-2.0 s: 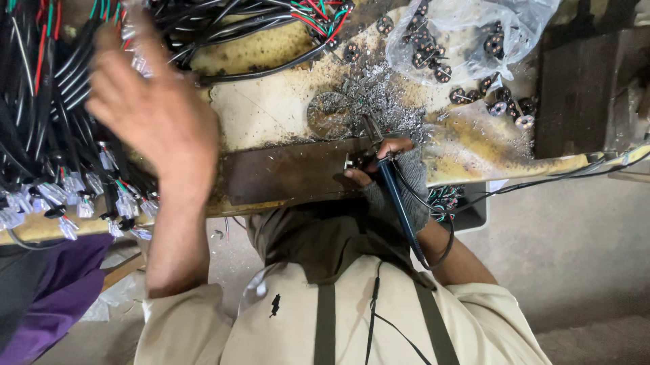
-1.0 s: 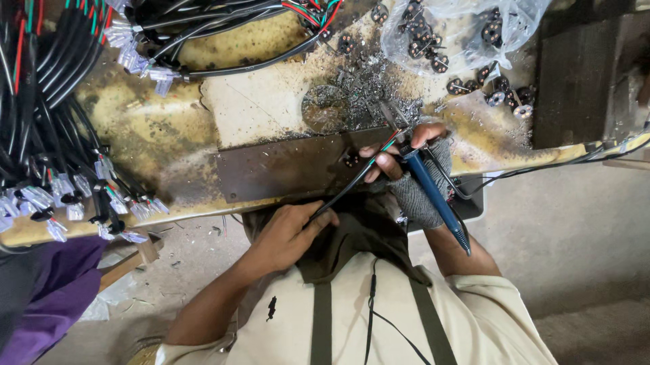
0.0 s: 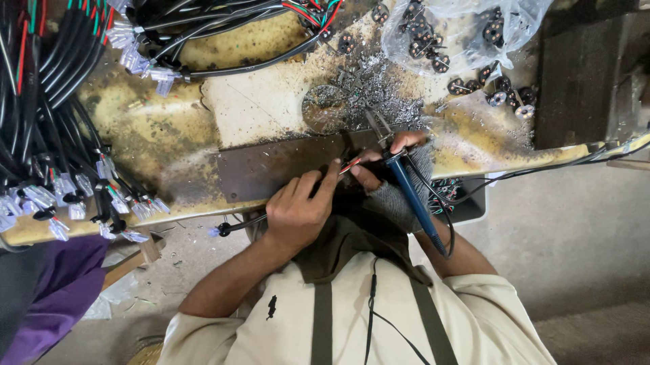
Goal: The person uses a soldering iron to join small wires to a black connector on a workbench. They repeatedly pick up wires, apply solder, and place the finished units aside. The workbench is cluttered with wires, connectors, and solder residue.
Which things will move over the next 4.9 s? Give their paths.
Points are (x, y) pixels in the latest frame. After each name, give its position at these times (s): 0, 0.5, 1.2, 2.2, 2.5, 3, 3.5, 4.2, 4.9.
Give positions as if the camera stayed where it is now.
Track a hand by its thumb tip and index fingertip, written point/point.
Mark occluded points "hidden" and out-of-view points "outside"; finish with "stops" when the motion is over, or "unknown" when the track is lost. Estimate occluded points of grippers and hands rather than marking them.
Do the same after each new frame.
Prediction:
blue soldering iron: (405, 182) (403, 185) (388, 184) (416, 211) (417, 214) (422, 213) (404, 221) (384, 169) (398, 182)
black cable with colored wires: (300, 199) (304, 188) (298, 148) (309, 180) (309, 179) (308, 178) (309, 178) (310, 176) (309, 185)
left hand: (328, 181)/(336, 160) (333, 171)/(327, 166) (322, 127)/(313, 128) (341, 165)/(332, 165) (342, 164)/(330, 166) (343, 165)/(330, 167) (343, 163)/(331, 164) (347, 162)/(329, 164) (339, 167)/(336, 159)
right hand: (358, 166)/(390, 151) (361, 159)/(391, 146) (352, 169)/(377, 150) (393, 188)/(409, 182) (385, 188)/(395, 183) (393, 182)/(406, 173) (382, 183)/(385, 188) (341, 153)/(368, 134) (359, 159)/(390, 147)

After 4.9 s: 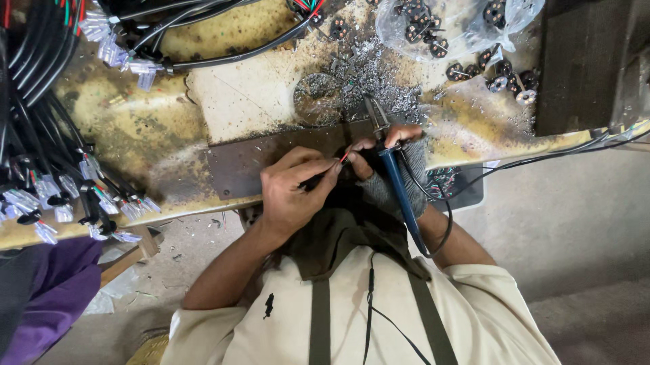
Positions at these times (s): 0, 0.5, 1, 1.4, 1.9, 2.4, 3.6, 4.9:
blue soldering iron: (394, 178) (390, 177) (398, 180) (373, 181) (381, 188) (398, 197) (404, 210) (385, 206)
black cable with colored wires: (305, 185) (308, 179) (303, 156) (307, 188) (302, 179) (285, 188) stops
round black connector: hidden hidden (341, 145) (339, 157) (336, 157) stops
left hand: (335, 166)/(331, 158) (341, 157)/(338, 154) (329, 136)/(321, 141) (333, 165)/(330, 173) (326, 167)/(325, 163) (335, 165)/(324, 166) stops
right hand: (355, 156)/(385, 143) (351, 160)/(363, 155) (354, 167)/(377, 151) (340, 176)/(361, 162) (343, 180)/(364, 159) (366, 179)/(386, 157) (376, 195)/(384, 191) (364, 182)/(378, 184)

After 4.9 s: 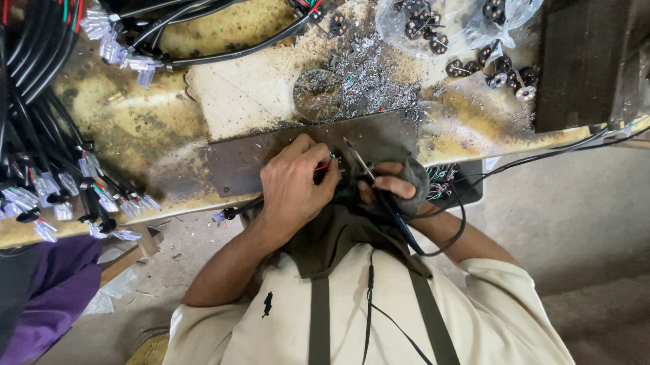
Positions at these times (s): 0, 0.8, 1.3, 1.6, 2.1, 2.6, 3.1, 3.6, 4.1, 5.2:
blue soldering iron: (386, 203) (382, 174) (392, 174) (367, 180) (388, 169) (391, 169) (391, 170) (387, 171) (431, 158) (403, 166)
black cable with colored wires: (284, 187) (283, 183) (282, 184) (283, 181) (283, 180) (285, 180) (227, 132) hidden hidden hidden
black cable with colored wires: hidden hidden hidden hidden hidden hidden hidden hidden (351, 179) (309, 180)
round black connector: (335, 158) (335, 156) (335, 157) (334, 154) (333, 151) (336, 150) (309, 88) hidden hidden hidden
round black connector: hidden hidden hidden (379, 123) hidden hidden hidden (345, 143) (339, 145) (339, 145)
left hand: (334, 163)/(323, 164) (332, 161)/(322, 161) (333, 160)/(320, 163) (333, 159)/(321, 161) (333, 156)/(322, 157) (331, 159)/(321, 158) (262, 121)/(258, 110) (68, 144)/(51, 138) (317, 205)/(314, 192) (335, 162)/(331, 152)
right hand: (364, 179)/(379, 181) (373, 150)/(378, 150) (377, 146)/(373, 131) (364, 167)/(350, 146) (345, 150)/(375, 128) (348, 153)/(378, 129) (346, 149)/(378, 128) (340, 150)/(373, 132) (393, 128)/(422, 115) (349, 158)/(356, 156)

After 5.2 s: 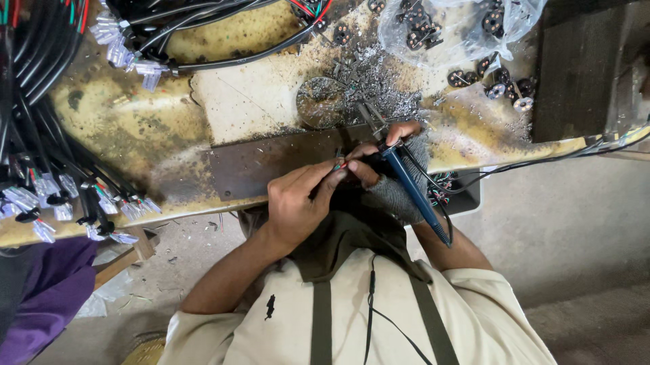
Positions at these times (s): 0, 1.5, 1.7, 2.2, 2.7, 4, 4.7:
blue soldering iron: (403, 175) (395, 180) (390, 179) (381, 181) (404, 189) (407, 212) (402, 215)
black cable with colored wires: (313, 189) (305, 185) (307, 178) (299, 145) (310, 181) stops
left hand: (338, 172)/(334, 162) (332, 174)/(326, 166) (326, 156)/(321, 152) (319, 123)/(313, 122) (338, 165)/(332, 163) (336, 166)/(328, 167) (335, 167)/(328, 167)
right hand: (351, 167)/(357, 166) (346, 167)/(364, 159) (348, 163)/(367, 153) (355, 158)/(362, 154) (376, 168)/(396, 151) (379, 188)/(389, 186) (381, 189)/(391, 186)

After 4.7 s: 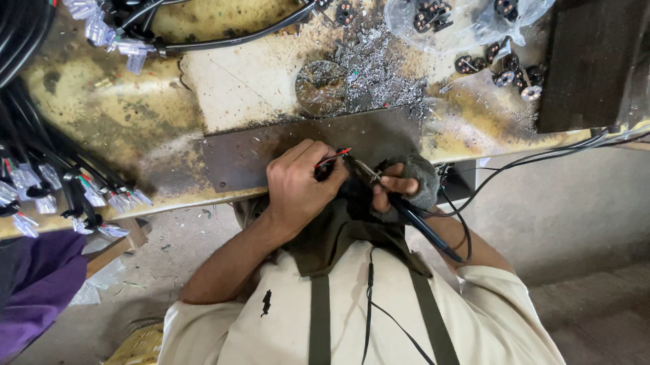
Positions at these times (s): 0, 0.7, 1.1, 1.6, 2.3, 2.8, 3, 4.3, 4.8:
blue soldering iron: (403, 208) (394, 198) (383, 198) (396, 205) (393, 181) (397, 175) (397, 168) (373, 178) (379, 180)
left hand: (336, 158)/(328, 159) (337, 158)/(327, 160) (337, 159)/(328, 159) (337, 160)/(327, 160) (339, 162)/(328, 154) (336, 159)/(330, 153) (337, 162)/(333, 156) (327, 152)/(322, 158) (336, 173)/(335, 171)
right hand: (382, 181)/(393, 178) (371, 180)/(381, 168) (359, 184)/(377, 183) (358, 183)/(375, 177) (344, 163)/(354, 157) (346, 156)/(362, 155) (347, 153)/(380, 135) (338, 162)/(357, 153) (342, 172)/(358, 157)

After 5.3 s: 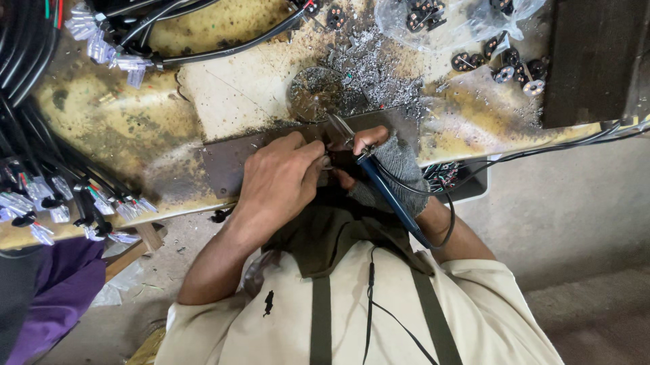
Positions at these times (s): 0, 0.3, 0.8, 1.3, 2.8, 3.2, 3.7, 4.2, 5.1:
blue soldering iron: (378, 181) (380, 185) (399, 209) (391, 212) (408, 206) (403, 211) (390, 189) (426, 75) (395, 144)
left hand: (311, 162)/(315, 156) (327, 163)/(318, 162) stops
right hand: (336, 172)/(357, 159) (344, 175)/(354, 151) (370, 182)/(380, 177) (364, 181)/(376, 182) (376, 182)/(385, 177) (372, 187)/(384, 181) (361, 181)/(373, 167) (428, 21)/(423, 25) (385, 109)/(372, 94)

